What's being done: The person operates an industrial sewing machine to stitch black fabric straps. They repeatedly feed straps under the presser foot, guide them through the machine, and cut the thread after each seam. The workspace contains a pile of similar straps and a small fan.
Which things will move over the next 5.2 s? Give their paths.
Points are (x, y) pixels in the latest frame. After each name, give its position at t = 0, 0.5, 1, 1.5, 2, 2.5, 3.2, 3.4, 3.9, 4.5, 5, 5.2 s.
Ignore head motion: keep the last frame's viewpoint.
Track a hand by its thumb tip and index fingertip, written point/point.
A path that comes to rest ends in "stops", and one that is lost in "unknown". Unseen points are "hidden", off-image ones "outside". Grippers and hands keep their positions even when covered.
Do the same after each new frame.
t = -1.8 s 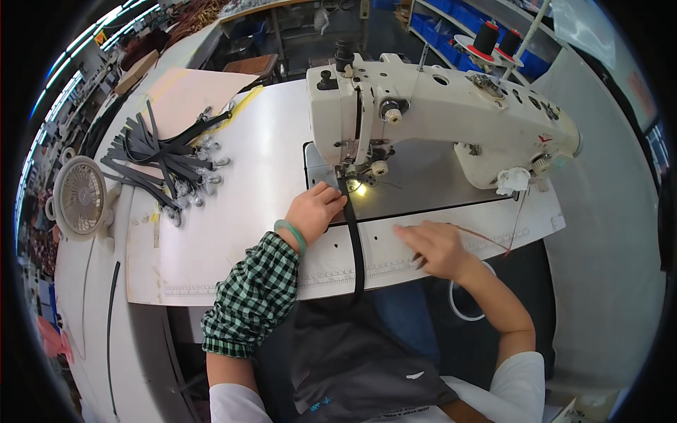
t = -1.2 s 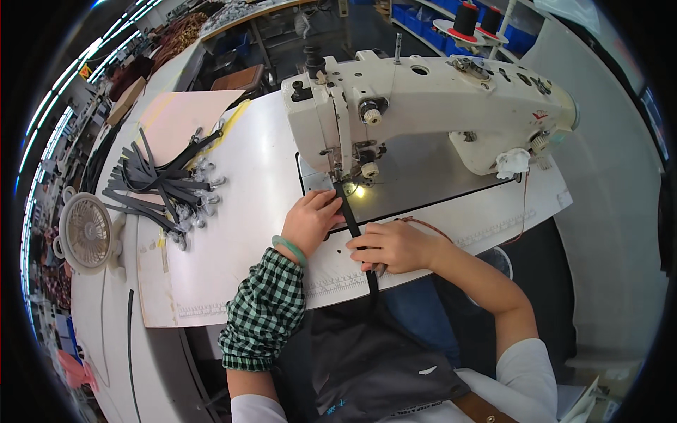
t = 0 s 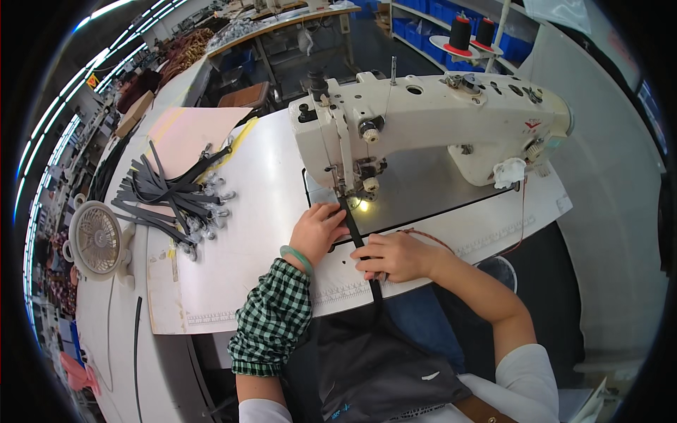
black strap with metal clasp: (355, 235) (356, 233) (358, 236) (357, 233) (357, 230) (356, 231) (357, 226) (354, 222) (350, 218) (344, 201) (339, 190) (336, 192)
thread snips on red cord: (384, 276) (383, 275) (385, 276) (388, 276) (388, 276) (386, 277) (389, 277) (388, 273) (386, 274) (446, 224) (492, 202) hidden
left hand: (345, 231)/(343, 212) (346, 230)/(344, 211) (347, 231)/(345, 211) (348, 231)/(346, 211) (349, 231)/(346, 212) (348, 231)/(346, 212) (351, 231)/(349, 211) (353, 235)/(349, 209) (354, 243)/(347, 214) (341, 223)/(345, 216) (329, 196)/(331, 191) (329, 190)/(332, 186)
right hand: (370, 277)/(367, 270) (368, 276)/(370, 269) (371, 276)/(370, 268) (373, 279)/(366, 267) (374, 278)/(368, 267) (373, 278)/(369, 268) (376, 274)/(369, 267) (376, 271)/(367, 263) (376, 271)/(367, 263) (435, 218)/(428, 201) (485, 184)/(486, 171) (566, 119)/(565, 112)

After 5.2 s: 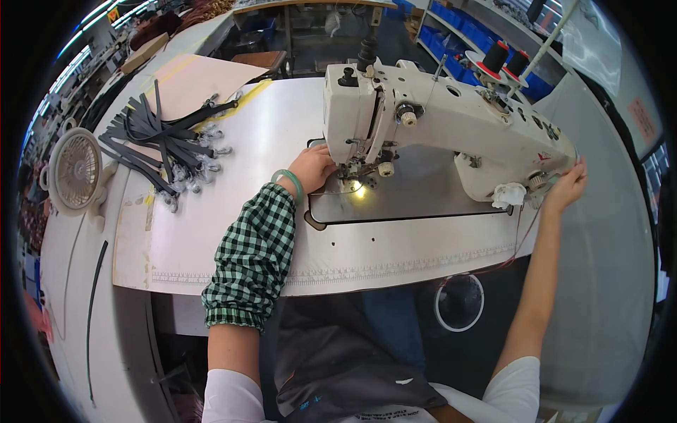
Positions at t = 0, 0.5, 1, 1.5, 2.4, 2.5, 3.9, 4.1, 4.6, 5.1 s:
black strap with metal clasp: (341, 171) (347, 169) (287, 136) (286, 135) (280, 136) (281, 136) (294, 159) (290, 161) (301, 166) (275, 247)
thread snips on red cord: hidden hidden hidden hidden hidden hidden hidden hidden (490, 226) (381, 255)
left hand: (333, 168)/(337, 164) (339, 167)/(344, 161) (337, 183)/(336, 181) (338, 183)/(337, 180) (336, 180)/(335, 177) (335, 179)/(335, 177) (354, 209)/(351, 202) (353, 209)/(349, 203) (354, 228)/(349, 219) (360, 282)/(359, 277)
right hand: (578, 165)/(578, 159) (583, 170)/(577, 172) (582, 168)/(575, 170) (578, 176)/(571, 174) (582, 172)/(578, 173) (582, 162)/(579, 166) (577, 177)/(571, 174) (575, 182)/(569, 180) (480, 211)/(479, 210) (369, 251)/(364, 241)

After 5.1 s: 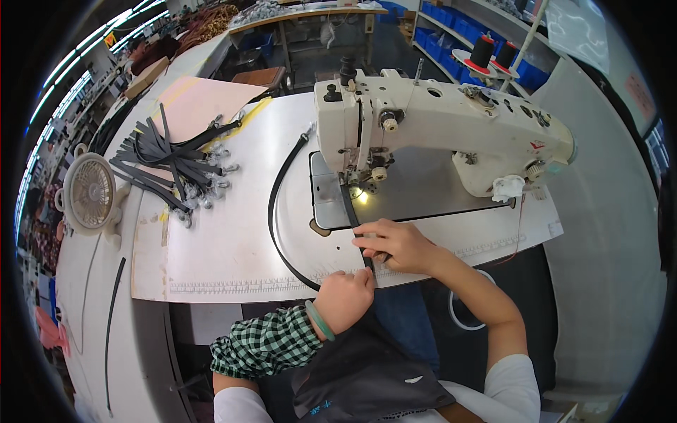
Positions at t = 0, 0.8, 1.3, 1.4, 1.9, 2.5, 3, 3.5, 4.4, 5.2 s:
black strap with metal clasp: (281, 257) (366, 263) (364, 253) (362, 250) (355, 230) (349, 223) (355, 224) (356, 223) (351, 218) (351, 212)
thread snips on red cord: (383, 257) (382, 273) (382, 277) (381, 277) (373, 266) (370, 269) (376, 269) (381, 268) (377, 270) (377, 258)
left hand: (365, 285)/(363, 280) (383, 341)/(374, 331) (356, 290)/(356, 277) (340, 252)/(350, 234) (343, 226)/(345, 205) (341, 230)/(340, 204) (347, 228)/(345, 204) (350, 227)/(350, 204) (344, 229)/(344, 204) (344, 224)/(345, 204)
right hand: (371, 254)/(365, 245) (374, 267)/(366, 264) (375, 274)/(371, 268) (372, 273)/(369, 267) (362, 266)/(361, 257) (359, 265)/(352, 254) (366, 263)/(359, 255) (368, 263)/(362, 254) (366, 266)/(361, 256) (365, 251)/(359, 243)

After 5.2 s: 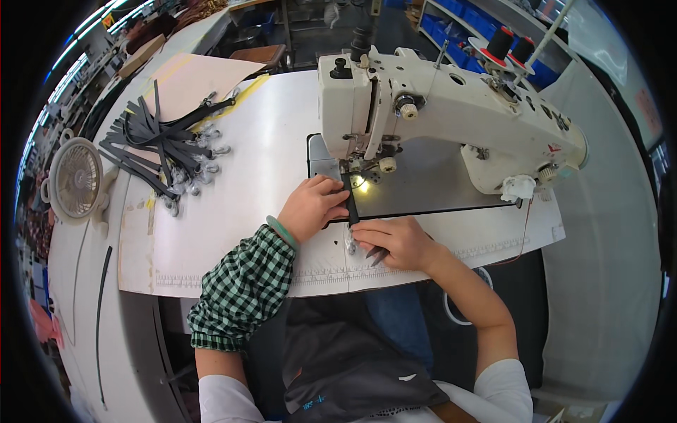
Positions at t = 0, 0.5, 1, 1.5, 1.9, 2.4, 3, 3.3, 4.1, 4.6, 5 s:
black strap with metal clasp: (351, 203) (348, 189) (342, 178) (346, 176) stops
thread snips on red cord: (378, 255) (375, 227) hidden hidden hidden hidden hidden hidden hidden hidden hidden
left hand: (343, 215)/(345, 194) (333, 200)/(344, 190) (340, 198)/(346, 185) (338, 197)/(348, 183) stops
right hand: (365, 246)/(360, 237) (373, 220)/(359, 210) (585, 161)/(581, 153) (583, 163)/(574, 163) (588, 144)/(588, 148) (585, 158)/(580, 161) (587, 158)/(579, 158) (583, 154)/(577, 159) (587, 144)/(582, 153) (584, 146)/(578, 154) (587, 160)/(581, 162)

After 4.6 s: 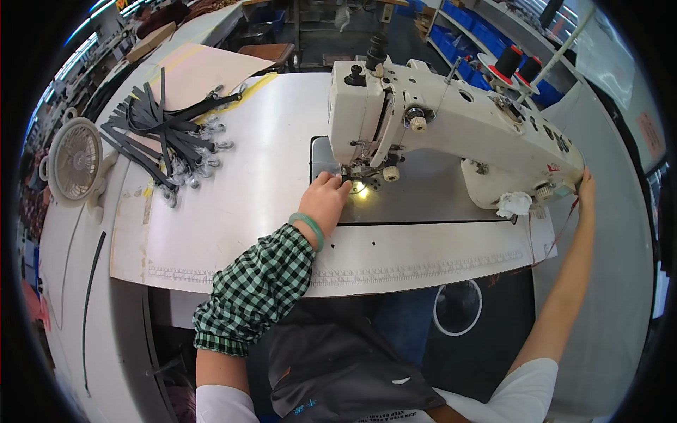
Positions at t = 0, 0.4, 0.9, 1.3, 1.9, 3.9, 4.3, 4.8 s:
black strap with metal clasp: (346, 177) (349, 176) (348, 178) (349, 178) (349, 178) (316, 115) (311, 109) (333, 91)
left hand: (339, 195)/(347, 183) (342, 195)/(349, 183) (342, 197)/(348, 188) (341, 198)/(348, 187) (341, 197)/(349, 185) (318, 165)/(326, 151) (304, 149)/(301, 133) (178, 179)/(185, 162)
right hand: (584, 168)/(578, 176) (586, 182)/(580, 183) (587, 169)/(581, 175) (585, 176)/(579, 180) (589, 176)/(584, 178) (424, 311)/(427, 306) (371, 323)/(373, 319) (381, 319)/(376, 310)

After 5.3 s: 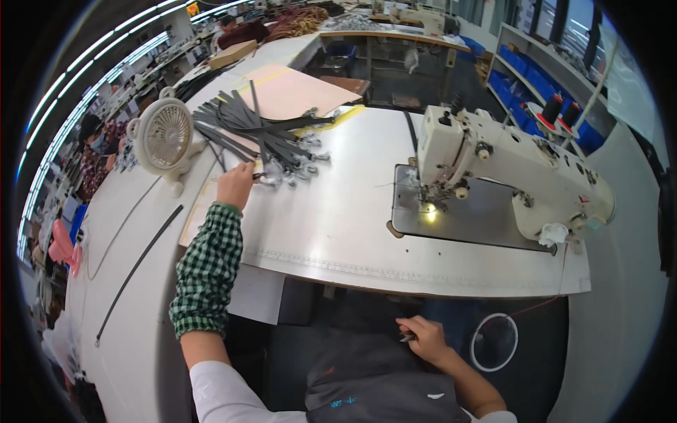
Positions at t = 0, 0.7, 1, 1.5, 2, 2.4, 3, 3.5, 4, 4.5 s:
black strap with metal clasp: (220, 157) (399, 257) (413, 256) (406, 263) (412, 260) (413, 262) stops
thread snips on red cord: (408, 337) (416, 335) (422, 315) hidden hidden hidden hidden hidden hidden hidden
left hand: (259, 175)/(254, 169) (384, 193)/(387, 198) (397, 225)/(404, 197) (405, 228)/(411, 212) (413, 222)/(422, 210) (409, 222)/(424, 210) stops
right hand: (406, 329)/(401, 322) (404, 328)/(399, 337) (409, 308)/(402, 317) (613, 229)/(612, 225) (617, 189)/(617, 195) (618, 219)/(614, 219) (618, 205)/(614, 214) (617, 205)/(612, 214) (617, 213)/(613, 220) (618, 202)/(614, 210)

